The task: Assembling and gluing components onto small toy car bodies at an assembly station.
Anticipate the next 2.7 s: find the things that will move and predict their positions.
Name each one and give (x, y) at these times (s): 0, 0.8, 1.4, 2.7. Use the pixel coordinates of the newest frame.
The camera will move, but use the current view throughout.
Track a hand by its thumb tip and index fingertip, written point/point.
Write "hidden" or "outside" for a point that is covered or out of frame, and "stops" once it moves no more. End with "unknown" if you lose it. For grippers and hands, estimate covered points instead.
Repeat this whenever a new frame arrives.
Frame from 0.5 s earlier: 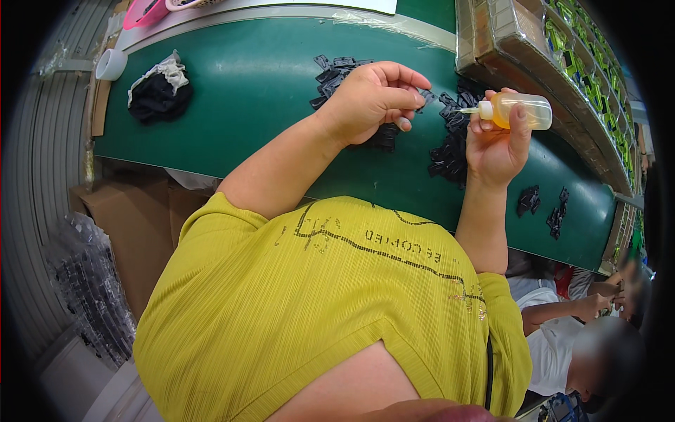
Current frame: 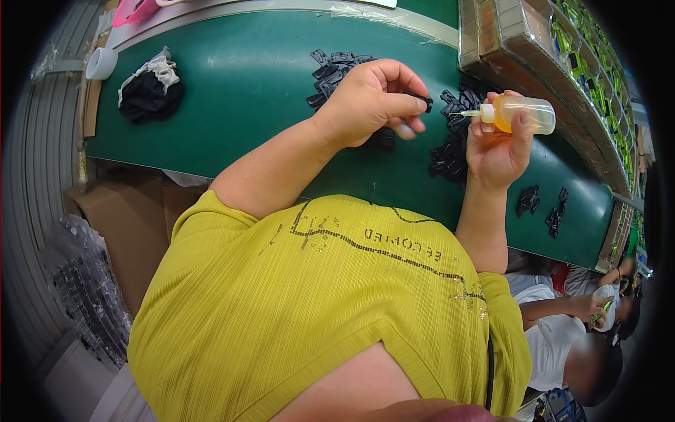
clear squeeze bottle of amber glue: (520, 114) (506, 124) (501, 125) (491, 119)
small black plastic part: (424, 103) (425, 113) (427, 117) (423, 118)
left hand: (424, 107)/(425, 94) (427, 111)/(428, 105) stops
right hand: (524, 115)/(513, 93) (490, 113)/(496, 104) (483, 113)/(493, 105) (470, 112)/(484, 98)

